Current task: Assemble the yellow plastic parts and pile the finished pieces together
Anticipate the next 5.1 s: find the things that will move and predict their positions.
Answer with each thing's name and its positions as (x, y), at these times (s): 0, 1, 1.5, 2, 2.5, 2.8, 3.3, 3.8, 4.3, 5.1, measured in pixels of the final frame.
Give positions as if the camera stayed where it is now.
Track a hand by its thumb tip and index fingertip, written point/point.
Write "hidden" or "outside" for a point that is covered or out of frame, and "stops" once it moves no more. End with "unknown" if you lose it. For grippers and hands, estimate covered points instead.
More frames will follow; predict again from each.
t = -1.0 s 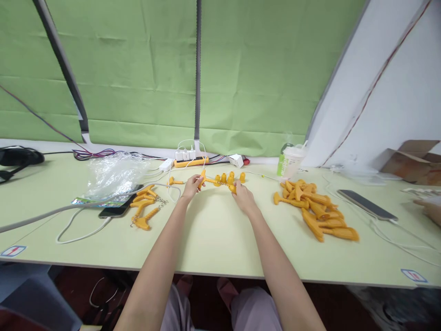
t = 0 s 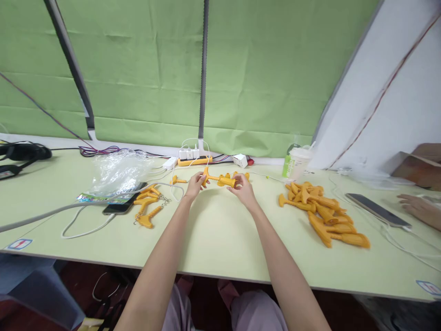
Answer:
left hand: (209, 174)/(208, 177) (210, 174)/(209, 173) (210, 175)/(208, 175) (207, 173)/(207, 173) (210, 176)/(212, 175) (208, 174)/(209, 173) (208, 173)/(207, 174) (213, 176)/(212, 176) (216, 177)/(213, 178) (217, 179)/(213, 181)
right hand: (227, 187)/(233, 180) (232, 177)/(230, 181) (234, 180)/(235, 176) (229, 182)/(230, 175) (233, 178)/(231, 187) (228, 180)/(230, 181) (229, 182)/(232, 176) (233, 177)/(232, 186) (235, 175)/(233, 189) (232, 178)/(231, 191)

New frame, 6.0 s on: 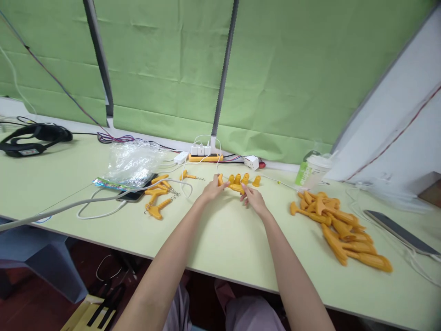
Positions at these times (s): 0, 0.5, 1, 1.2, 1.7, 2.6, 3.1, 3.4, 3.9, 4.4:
yellow T-handle corkscrew: (222, 182) (336, 180) hidden hidden hidden hidden hidden hidden hidden hidden
yellow tapered plastic sleeve: (237, 188) (336, 198) hidden hidden hidden hidden hidden hidden hidden hidden
yellow T-handle corkscrew: (187, 176) (187, 176) (187, 176) (187, 176) (203, 173) (205, 181) (203, 166) (225, 174) (227, 177) (232, 180)
yellow tapered plastic sleeve: hidden (231, 181) (231, 181) (231, 181) (231, 181) (240, 192) (240, 193) (249, 188) (248, 185) (243, 185)
left hand: (229, 181)/(222, 177) (193, 178)/(187, 171) (188, 183)/(191, 180) (191, 181)/(193, 178) (202, 179)/(203, 174) (203, 188)/(202, 180) (195, 165)/(201, 169) (217, 170)/(217, 178) (219, 173)/(218, 181) (224, 175)/(221, 182)
right hand: (241, 183)/(240, 195) (350, 203)/(325, 201) (316, 191)/(298, 190) (254, 186)/(253, 185) (231, 185)/(236, 173) (243, 186)/(242, 186) (237, 196)/(238, 188) (246, 189)/(250, 186) (248, 187)/(251, 182) (244, 187)/(246, 183)

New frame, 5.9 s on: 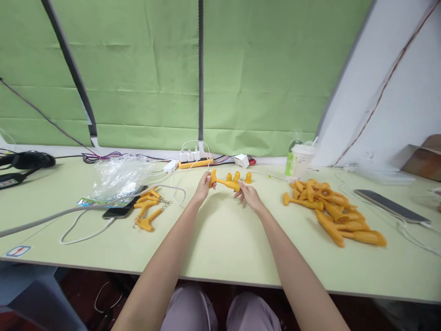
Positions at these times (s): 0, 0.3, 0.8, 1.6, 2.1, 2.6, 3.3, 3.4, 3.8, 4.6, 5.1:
yellow tapered plastic sleeve: (232, 186) (231, 184) (231, 181) (234, 184) (234, 186) (233, 185) (232, 186) (232, 186) (231, 187) (294, 190) hidden
left hand: (214, 172)/(213, 178) (211, 171)/(211, 178) (211, 171)/(211, 177) (214, 170)/(216, 178) (220, 180)/(216, 180) (222, 179)/(217, 179) (223, 181)/(216, 182) (224, 182)/(216, 182) (225, 182)/(216, 181) (186, 185)/(179, 181) (174, 188)/(175, 184)
right hand: (238, 180)/(234, 192) (232, 185)/(233, 178) (232, 184)/(235, 174) (238, 177)/(238, 194) (238, 178)/(238, 195) (237, 178)/(237, 194) (236, 180)/(235, 195) (236, 180)/(235, 196) (235, 180)/(234, 196) (303, 186)/(290, 188) (293, 184)/(291, 176)

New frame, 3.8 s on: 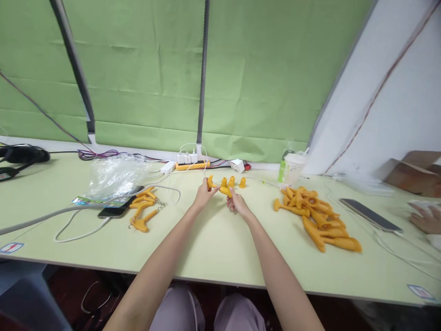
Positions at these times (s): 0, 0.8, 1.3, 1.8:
yellow tapered plastic sleeve: (225, 191) (284, 196) hidden hidden
left hand: (220, 186)/(212, 185) (183, 186)/(175, 182) (171, 189)/(172, 185) (174, 192)/(173, 189)
right hand: (230, 184)/(228, 200) (293, 193)/(280, 195) (284, 190)/(283, 183) (237, 188)/(242, 177)

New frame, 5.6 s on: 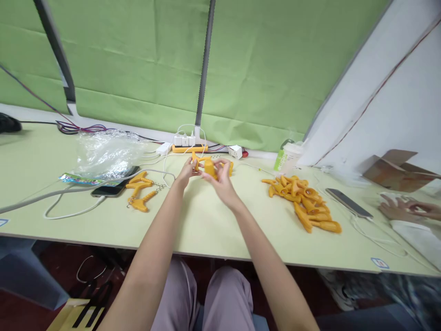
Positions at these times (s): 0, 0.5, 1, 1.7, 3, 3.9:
yellow tapered plastic sleeve: (209, 168) (232, 176) (238, 173) (227, 172) stops
right hand: (210, 179)/(219, 169) (229, 177)/(233, 174) (236, 172)/(236, 168) (229, 174)/(228, 167) (235, 171)/(235, 168) (231, 174)/(230, 170)

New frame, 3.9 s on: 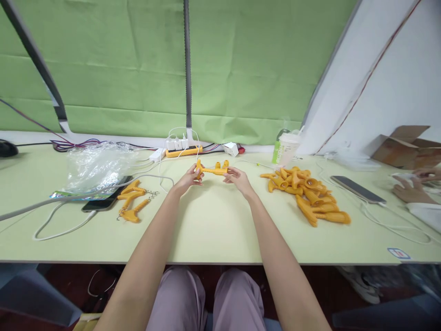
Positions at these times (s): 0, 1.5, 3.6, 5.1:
left hand: (204, 169)/(204, 169) (205, 167)/(205, 168) (212, 172)/(206, 174) (168, 183)/(166, 180)
right hand: (223, 173)/(224, 168) (225, 167)/(228, 182) unknown

